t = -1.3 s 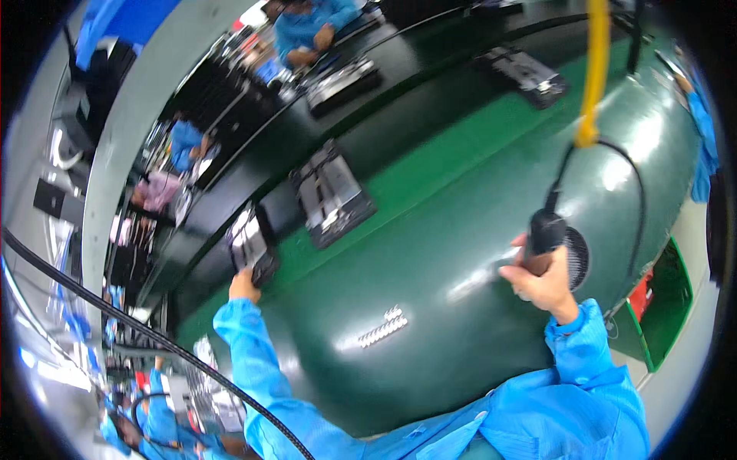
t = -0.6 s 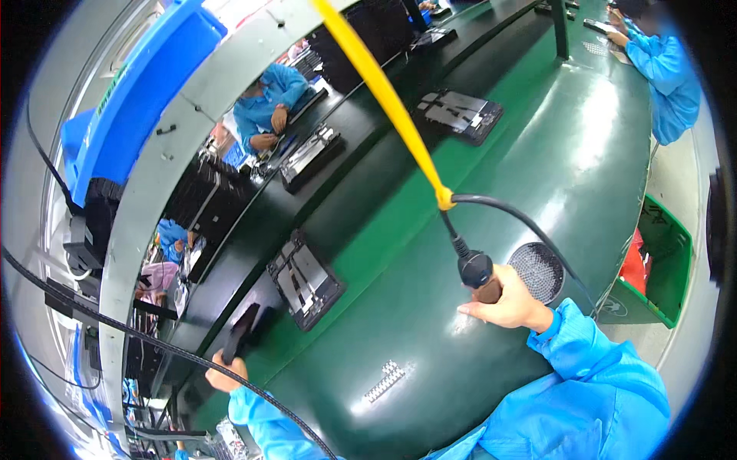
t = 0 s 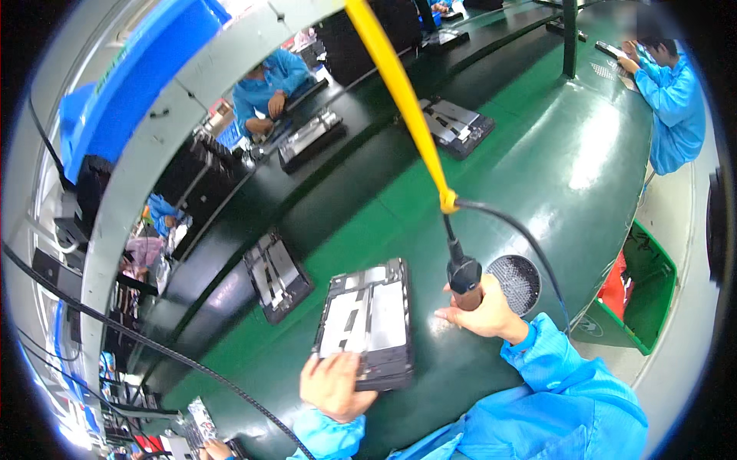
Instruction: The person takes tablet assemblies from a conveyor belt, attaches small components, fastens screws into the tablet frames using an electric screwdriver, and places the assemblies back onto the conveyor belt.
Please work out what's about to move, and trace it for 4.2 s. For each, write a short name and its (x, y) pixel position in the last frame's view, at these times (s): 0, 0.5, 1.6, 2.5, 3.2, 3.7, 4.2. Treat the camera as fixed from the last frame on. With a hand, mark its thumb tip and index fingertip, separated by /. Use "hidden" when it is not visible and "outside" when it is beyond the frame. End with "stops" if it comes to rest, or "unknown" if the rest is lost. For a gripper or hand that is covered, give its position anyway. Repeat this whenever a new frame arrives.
black and silver tablet assembly: (365, 322) (416, 332) (433, 328) stops
black electric screwdriver: (465, 285) (459, 220) (493, 211) (546, 175) stops
round perforated screw tray: (512, 285) (512, 285) (512, 285) (512, 285) (493, 238) (486, 236) (486, 235)
left hand: (365, 374)/(353, 355) (413, 366)/(387, 347) (462, 396)/(446, 369) (522, 317)/(514, 264) (512, 258)/(492, 210) (513, 276)/(496, 226) (511, 280)/(491, 232)
right hand: (440, 316)/(450, 290) (422, 243)/(432, 228) (449, 237)/(458, 216) (512, 184)/(524, 169) stops

